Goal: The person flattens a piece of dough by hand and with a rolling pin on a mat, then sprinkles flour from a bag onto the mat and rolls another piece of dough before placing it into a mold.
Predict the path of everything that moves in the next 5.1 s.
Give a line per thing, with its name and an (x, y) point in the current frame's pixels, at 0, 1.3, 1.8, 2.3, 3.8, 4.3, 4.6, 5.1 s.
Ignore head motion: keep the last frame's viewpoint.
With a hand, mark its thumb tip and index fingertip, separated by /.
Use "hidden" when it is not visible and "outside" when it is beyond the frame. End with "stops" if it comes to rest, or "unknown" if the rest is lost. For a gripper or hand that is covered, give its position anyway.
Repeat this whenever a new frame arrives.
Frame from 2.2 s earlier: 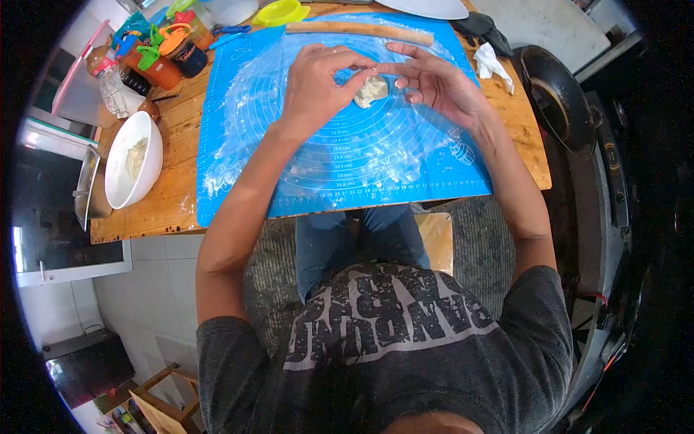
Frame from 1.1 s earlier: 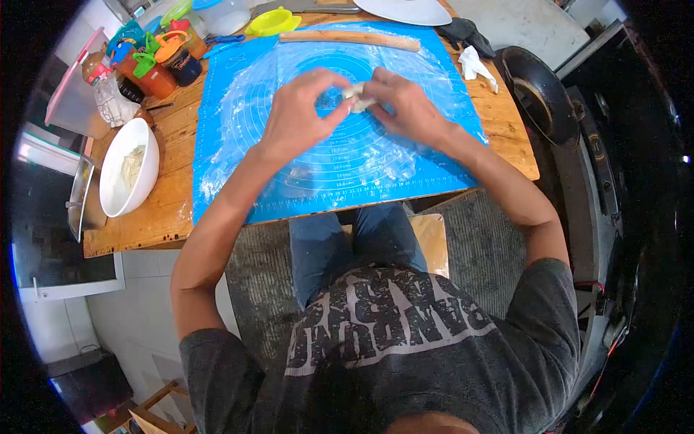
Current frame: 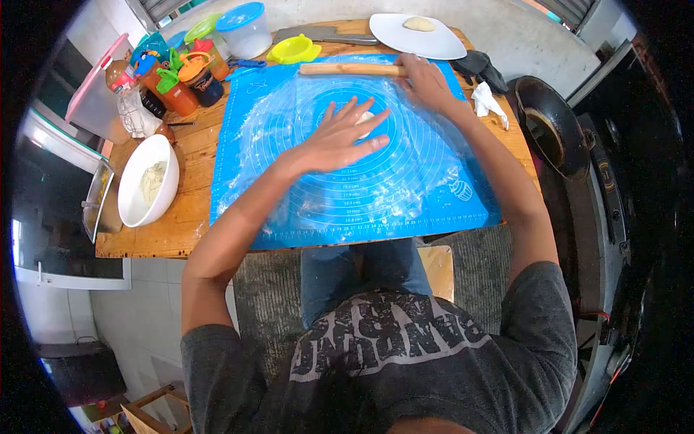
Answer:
wooden rolling pin: (358, 69) (359, 103) (363, 101) (349, 89) (371, 114) (365, 143) (360, 150) (369, 137)
left hand: (383, 137)/(387, 114) (337, 87)/(337, 63) (344, 99)/(336, 66) (374, 168)/(382, 128) (334, 147)/(327, 109) (347, 155)/(338, 107) (332, 151)/(329, 107) (359, 96)/(370, 63)
right hand: (396, 78)/(399, 63) (380, 92)/(382, 66) (379, 107)/(388, 74) (374, 73)/(384, 77) (376, 113)/(386, 78) (399, 153)/(395, 114) (410, 164)/(398, 141) (375, 154)/(391, 117)

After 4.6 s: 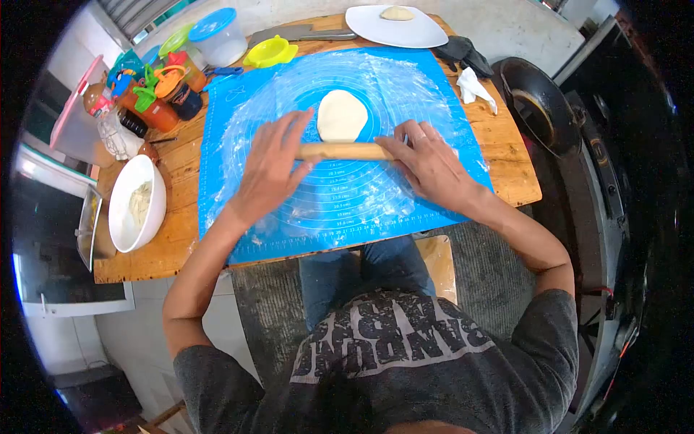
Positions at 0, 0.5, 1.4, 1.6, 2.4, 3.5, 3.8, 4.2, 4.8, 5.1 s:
wooden rolling pin: (345, 151) (354, 136) (371, 116) (374, 108) (377, 76) (347, 139) (335, 158) (351, 131) (319, 111) (328, 101)
left hand: (316, 155)/(309, 109) (340, 94)/(348, 59) (375, 69)/(380, 49) (382, 57)/(386, 38) (362, 49)/(364, 28) (319, 107)/(315, 74) (302, 155)/(299, 116) (332, 188)/(325, 135) (280, 124)/(263, 96) (319, 134)/(306, 93)
right hand: (399, 160)/(384, 137) (361, 153)/(374, 113) (393, 136)/(386, 110) (409, 124)/(404, 104) (411, 99)/(408, 83) (354, 173)/(369, 123) (376, 185)/(359, 155) (398, 116)/(375, 103) (313, 75)/(303, 55) (324, 80)/(318, 59)

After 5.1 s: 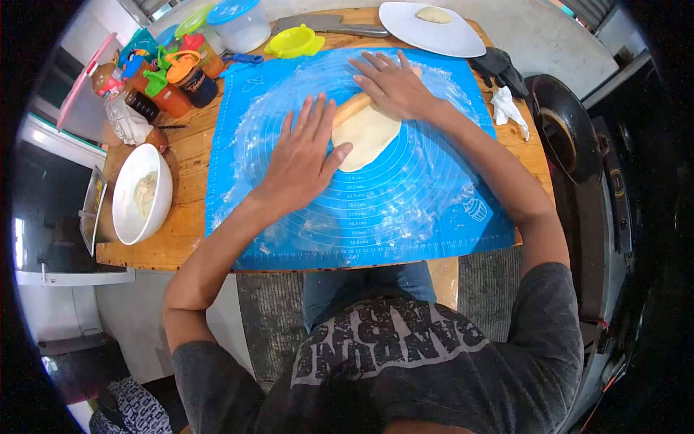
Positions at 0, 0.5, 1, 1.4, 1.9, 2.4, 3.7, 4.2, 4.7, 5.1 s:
wooden rolling pin: (354, 106) (343, 85) (400, 128) (401, 106) (390, 91) (377, 119) (375, 136) (340, 124) (337, 111) (332, 109)
left hand: (341, 144)/(330, 97) (310, 101)/(302, 88) (359, 123)/(369, 84) (376, 71)/(381, 42) (376, 62)/(372, 36) (362, 94)/(367, 62) (381, 222)/(354, 156) (323, 161)/(295, 122) (342, 179)/(329, 128) (303, 142)/(312, 111)
right hand: (351, 81)/(347, 56) (377, 84)/(373, 70) (427, 150)/(433, 111) (433, 102)/(441, 74) (422, 104)/(420, 85) (411, 92)/(401, 73) (396, 99)/(376, 74) (319, 74)/(315, 48) (313, 83)/(305, 57) (367, 90)/(364, 68)

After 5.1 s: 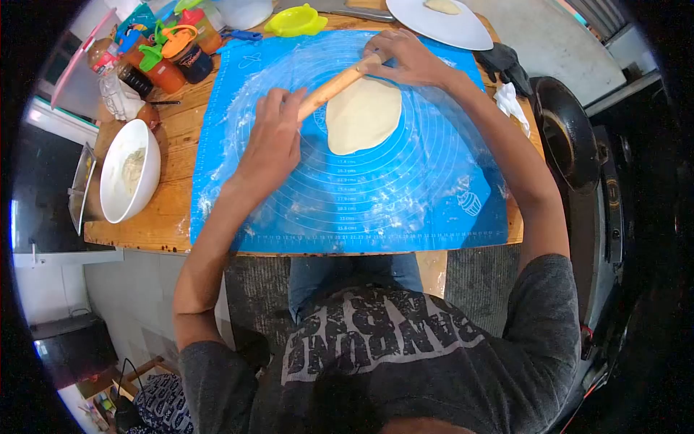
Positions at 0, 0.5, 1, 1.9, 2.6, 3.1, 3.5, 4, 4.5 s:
wooden rolling pin: (329, 90) (379, 125) (378, 125) (381, 109) (393, 135) (399, 124) (400, 121) (403, 102) (430, 103)
left hand: (295, 122)/(307, 90) (354, 184)/(355, 136) (372, 209)/(354, 143) (342, 162)/(352, 118) unknown
right hand: (367, 73)/(365, 51) (417, 107)/(405, 84) (406, 100)/(389, 77) (439, 116)/(423, 89) (442, 126)/(434, 93) (449, 150)/(449, 128) (438, 141)/(446, 102) (440, 100)/(446, 69) (466, 78)/(462, 53)

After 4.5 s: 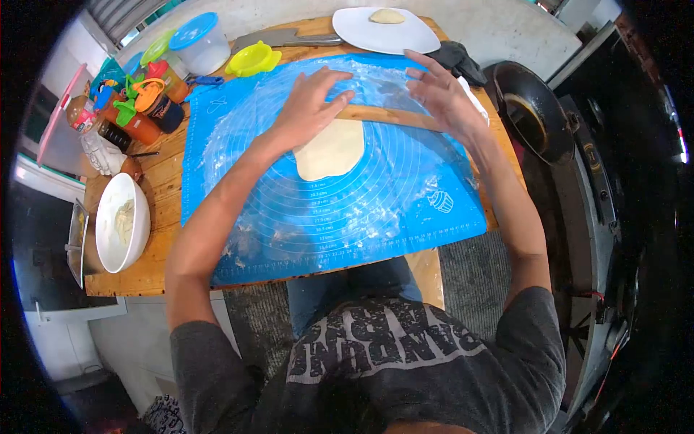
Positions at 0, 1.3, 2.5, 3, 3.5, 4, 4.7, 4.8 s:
wooden rolling pin: (382, 115) (382, 115) (331, 116) (340, 120) (338, 103) (344, 92) stops
left hand: (347, 99)/(348, 78) (372, 102)/(362, 99) (294, 140)/(286, 99) (308, 133)/(289, 95) (311, 68)/(308, 41) (315, 55)/(313, 47) unknown
right hand: (410, 84)/(405, 60) (408, 120)/(389, 89) (385, 130)/(363, 108) (348, 112)/(339, 90) (354, 108)/(349, 80) (379, 103)/(376, 93) (366, 105)/(357, 92) (368, 109)/(361, 95)

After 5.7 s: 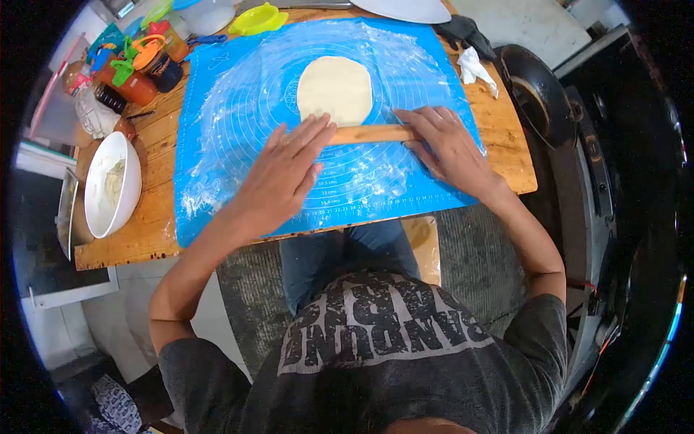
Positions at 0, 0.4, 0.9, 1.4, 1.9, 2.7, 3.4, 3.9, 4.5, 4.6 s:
wooden rolling pin: (367, 133) (345, 93) (317, 93) (302, 89) (286, 88) (313, 81) (293, 71) (328, 96) (312, 103) (303, 115)
left hand: (316, 164)/(330, 124) (317, 149)/(321, 115) (343, 154)/(292, 107) (308, 133)/(274, 95) (287, 139)/(274, 99) (310, 117)/(286, 72) (265, 87)/(254, 65) (334, 159)/(321, 119) (345, 168)/(307, 123) (318, 162)/(285, 126)
right hand: (411, 147)/(398, 119) (387, 71)/(366, 57) (305, 49)/(283, 35) (281, 45)/(267, 37) (283, 55)/(271, 55) (338, 50)/(320, 34) (323, 51)/(320, 40) (347, 78)/(326, 65) (281, 64)/(262, 49) (264, 70)/(249, 54)

